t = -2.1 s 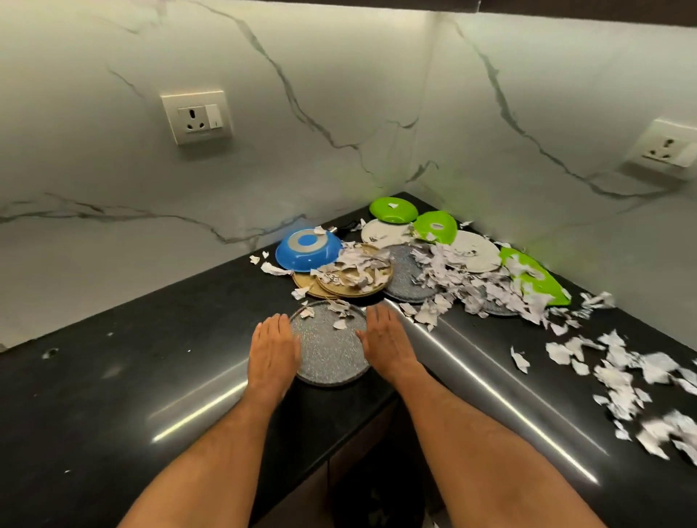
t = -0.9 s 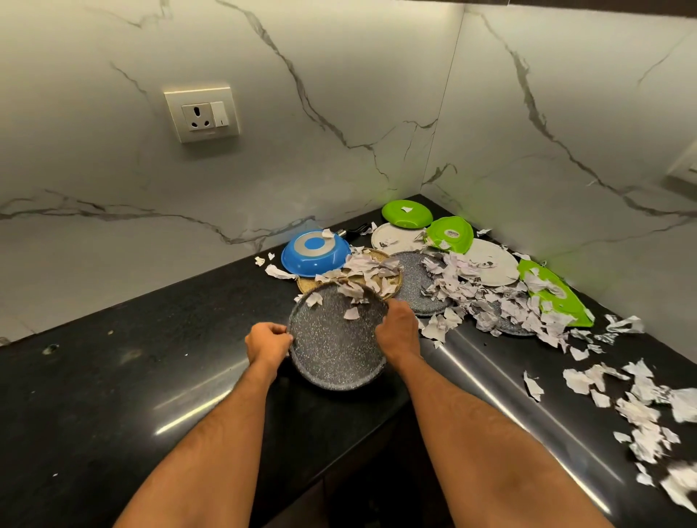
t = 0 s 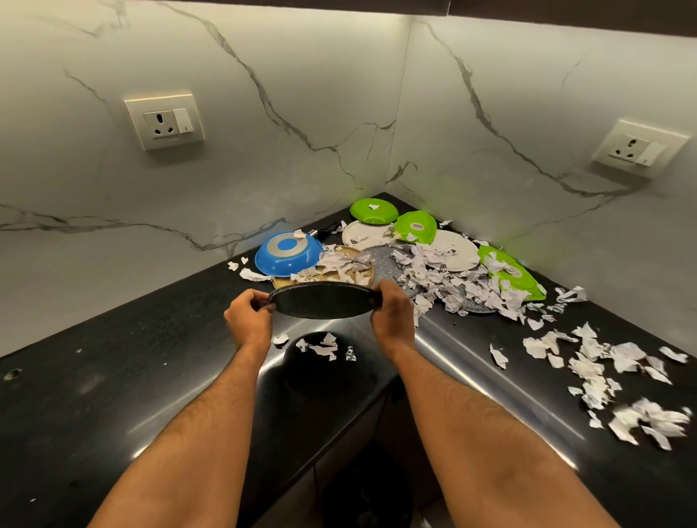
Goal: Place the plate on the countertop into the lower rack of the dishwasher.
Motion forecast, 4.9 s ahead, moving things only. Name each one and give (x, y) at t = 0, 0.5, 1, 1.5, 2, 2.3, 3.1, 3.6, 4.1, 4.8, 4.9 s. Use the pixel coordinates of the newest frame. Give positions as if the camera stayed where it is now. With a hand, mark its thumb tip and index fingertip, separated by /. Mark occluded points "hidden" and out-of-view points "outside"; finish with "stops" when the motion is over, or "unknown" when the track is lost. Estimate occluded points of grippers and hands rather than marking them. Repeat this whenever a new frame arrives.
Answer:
gray speckled plate: (325, 299) (367, 353) (478, 480) outside outside outside outside outside outside outside outside
left hand: (271, 307)/(272, 297) (304, 360)/(317, 342) (401, 457)/(399, 426) outside outside outside outside outside outside outside outside
right hand: (384, 305)/(374, 296) (440, 370)/(430, 356) outside/(557, 496) outside outside outside unknown

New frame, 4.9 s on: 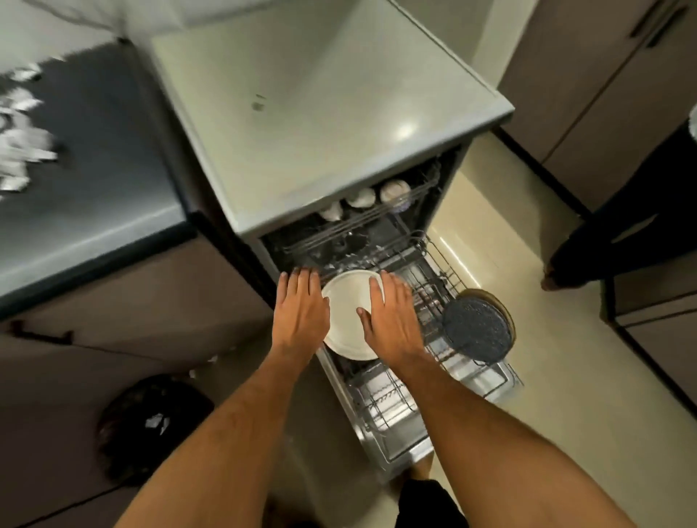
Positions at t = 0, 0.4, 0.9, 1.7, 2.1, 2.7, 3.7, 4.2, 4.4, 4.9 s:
tan speckled plate: outside outside outside outside outside outside outside outside outside (93, 306)
left hand: (323, 300)/(311, 273) (64, 315)/(19, 275) outside outside outside outside outside outside outside outside
right hand: (361, 309)/(376, 278) (142, 306)/(146, 253) outside outside outside outside outside outside outside (108, 325)/(132, 296)

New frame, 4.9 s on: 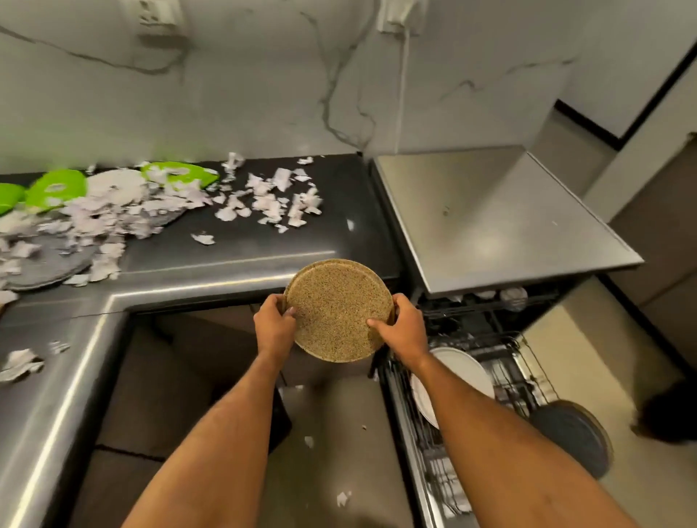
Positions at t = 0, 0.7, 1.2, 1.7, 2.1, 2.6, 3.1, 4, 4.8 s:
tan speckled plate: (338, 310) (551, 396) (598, 438) (609, 437) (599, 434) (582, 439) (589, 435) (598, 448) hidden
left hand: (293, 311)/(290, 305) (495, 373)/(494, 365) (544, 408)/(550, 401) (565, 408)/(570, 401) (557, 406)/(561, 399) (553, 414)/(550, 404) (553, 413)/(550, 405) (431, 338)/(418, 311) (88, 311)/(38, 289)
right hand: (366, 325)/(382, 311) (562, 424)/(574, 420) (607, 479)/(611, 478) (614, 474)/(619, 472) (601, 469)/(605, 466) (584, 474)/(586, 468) (586, 469)/(602, 463) (474, 361)/(487, 336) (171, 286)/(178, 247)

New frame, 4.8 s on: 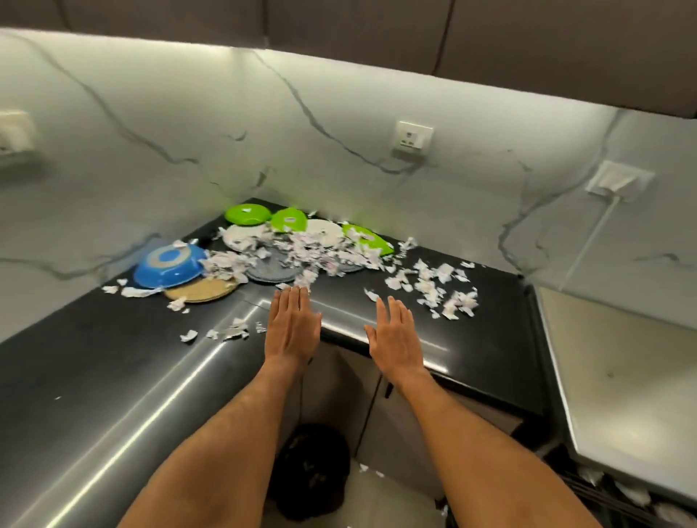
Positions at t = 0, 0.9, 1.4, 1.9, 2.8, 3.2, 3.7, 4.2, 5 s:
blue frying pan: (170, 265) (170, 265) (170, 265) (170, 265) (172, 258) (171, 240) (180, 230) (212, 250) (368, 400)
left hand: (316, 320)/(299, 293) (203, 291)/(183, 277) (207, 310)/(211, 305) (181, 278)/(184, 280) (161, 277)/(157, 280) (161, 267)/(161, 252) (157, 259)/(154, 246) (186, 286)/(184, 269) (324, 399)/(332, 399)
right hand: (366, 328)/(382, 302) (236, 277)/(238, 260) (236, 299)/(232, 296) (211, 263)/(207, 258) (203, 250)/(203, 249) (212, 248)/(206, 244) (211, 222)/(216, 231) (259, 240)/(280, 234) (411, 391)/(442, 387)

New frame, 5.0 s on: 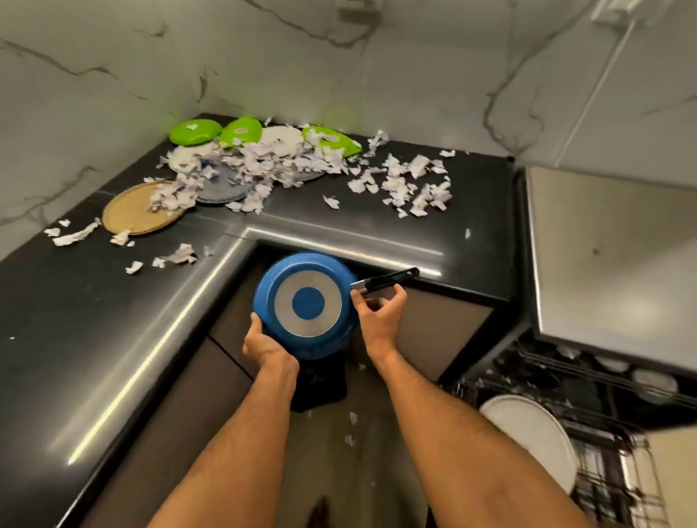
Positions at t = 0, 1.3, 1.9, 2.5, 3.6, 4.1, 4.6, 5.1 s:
blue frying pan: (307, 305) (556, 475) (582, 461) (614, 448) (626, 458) (637, 460) (649, 471) (649, 471)
left hand: (259, 309)/(271, 308) (495, 457)/(508, 458) (535, 426)/(530, 430) (578, 413)/(579, 416) (605, 493)/(601, 482) (582, 467)/(564, 445) (496, 421)/(478, 391) (338, 352)/(313, 318)
right hand: (354, 291)/(392, 283) (570, 475)/(602, 465) (589, 501)/(601, 483) (602, 492)/(615, 479) (594, 486)/(608, 491) (605, 485)/(613, 476) (538, 441)/(551, 413) (384, 347)/(400, 309)

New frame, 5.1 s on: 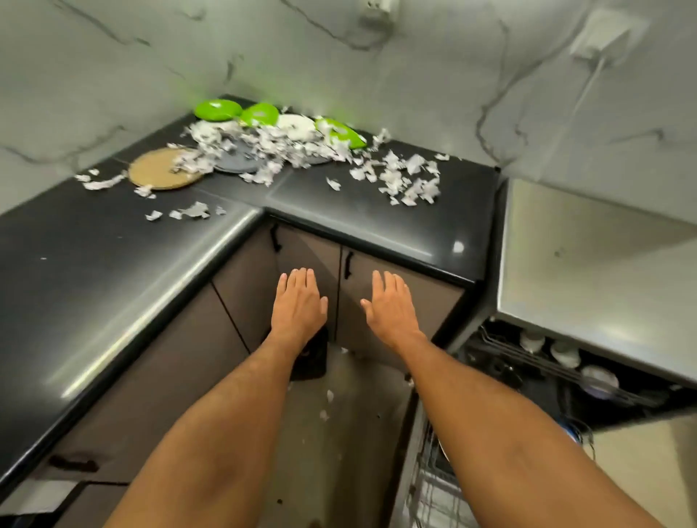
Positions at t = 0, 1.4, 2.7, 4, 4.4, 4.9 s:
tan speckled plate: (166, 169) (166, 169) (177, 132) (240, 154) (283, 206) (370, 306)
left hand: (324, 298)/(307, 269) (156, 186)/(149, 177) (130, 146)/(120, 148) (186, 156)/(196, 144) (231, 199)/(237, 194) (328, 289)/(340, 270)
right hand: (363, 300)/(380, 271) (183, 172)/(180, 170) (190, 103)/(182, 97) (269, 161)/(261, 142) (301, 213)/(301, 203) (389, 331)/(388, 321)

